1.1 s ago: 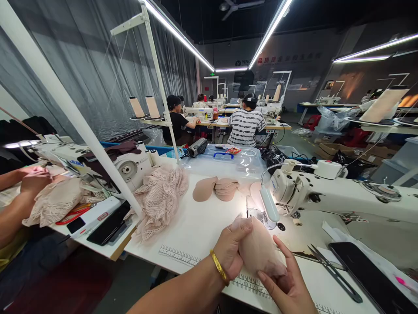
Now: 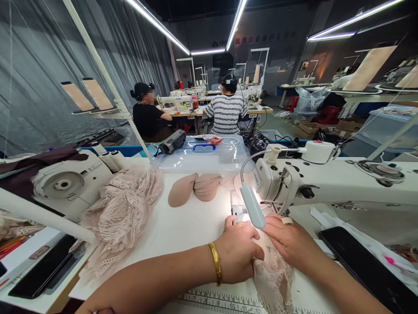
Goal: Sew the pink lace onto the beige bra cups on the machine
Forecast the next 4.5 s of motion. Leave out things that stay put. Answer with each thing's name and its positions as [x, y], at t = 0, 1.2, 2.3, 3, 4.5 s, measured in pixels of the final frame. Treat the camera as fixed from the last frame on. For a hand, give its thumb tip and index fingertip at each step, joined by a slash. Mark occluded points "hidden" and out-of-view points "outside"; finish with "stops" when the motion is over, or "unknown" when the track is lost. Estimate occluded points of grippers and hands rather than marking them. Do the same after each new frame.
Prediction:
beige bra cup with pink lace: [266, 255] [259, 243] [253, 231] [250, 226] [252, 225]
left hand: [251, 264]/[262, 267] [247, 243]/[240, 242] [234, 229]/[238, 230] [237, 231]/[243, 229] [232, 226]/[238, 230]
right hand: [269, 231]/[260, 237] [276, 230]/[262, 230] [276, 228]/[264, 225] [271, 233]/[263, 229] [268, 230]/[257, 221]

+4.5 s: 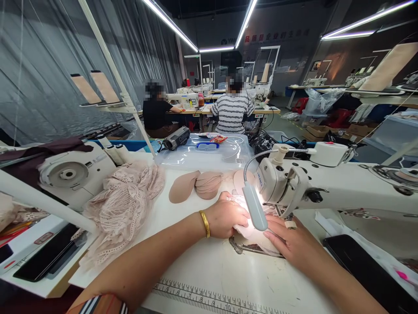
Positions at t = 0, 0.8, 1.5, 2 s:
left hand: [232, 226]/[237, 231] [233, 226]/[239, 229] [235, 227]/[242, 231] [241, 232]/[238, 232]
right hand: [269, 232]/[257, 222] [276, 225]/[271, 224] [275, 226]/[273, 228] [273, 233]/[267, 229]

